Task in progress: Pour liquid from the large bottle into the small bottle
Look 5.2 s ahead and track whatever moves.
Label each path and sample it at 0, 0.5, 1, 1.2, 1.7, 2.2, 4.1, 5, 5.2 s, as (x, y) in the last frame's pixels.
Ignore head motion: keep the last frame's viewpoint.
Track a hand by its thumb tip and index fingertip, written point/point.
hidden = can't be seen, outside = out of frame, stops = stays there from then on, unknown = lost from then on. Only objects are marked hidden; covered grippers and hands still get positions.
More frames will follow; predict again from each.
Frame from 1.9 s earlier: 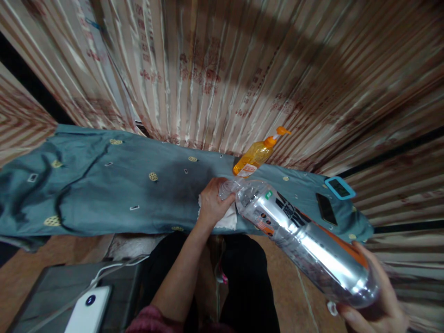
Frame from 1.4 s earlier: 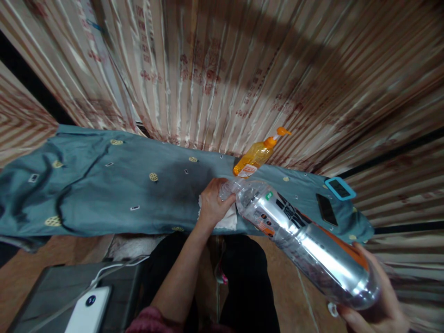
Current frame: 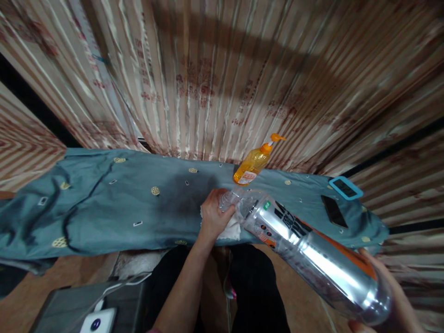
large clear bottle with silver and orange label: (309, 253) (304, 250) (301, 249) (300, 249) (301, 244) (304, 244) (307, 250) stops

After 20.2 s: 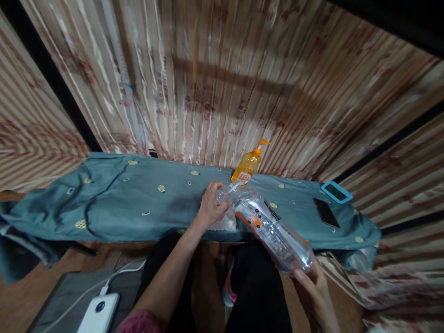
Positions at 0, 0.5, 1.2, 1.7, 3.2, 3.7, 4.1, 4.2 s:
large clear bottle with silver and orange label: (268, 228) (261, 226) (257, 227) (251, 227) (176, 194) (182, 192) stops
left hand: (224, 200)/(225, 189) (225, 199)/(224, 187) (226, 197)/(221, 184) (228, 199)/(217, 182) (190, 199)/(169, 190) (193, 203)/(170, 188) stops
right hand: (295, 264)/(292, 242) (281, 255)/(275, 245) (282, 253)/(267, 246) (274, 253)/(259, 241) (230, 214)/(232, 207) (235, 217)/(237, 209) (237, 202)/(242, 198) (236, 202)/(241, 199)

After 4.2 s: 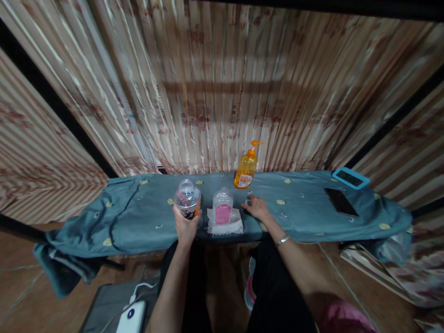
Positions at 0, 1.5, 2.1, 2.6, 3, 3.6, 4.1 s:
large clear bottle with silver and orange label: (187, 201) (194, 203) (195, 203) (192, 202) (180, 199) (167, 196) (166, 201)
white bottle cap: (248, 202) (188, 186) (188, 184) (184, 186) (172, 182) (162, 178) (160, 179)
right hand: (242, 204)/(247, 200) (190, 194)/(188, 187) (184, 195)/(189, 186) (179, 194)/(189, 188) (241, 194)/(244, 190) (250, 216)/(252, 209) unknown

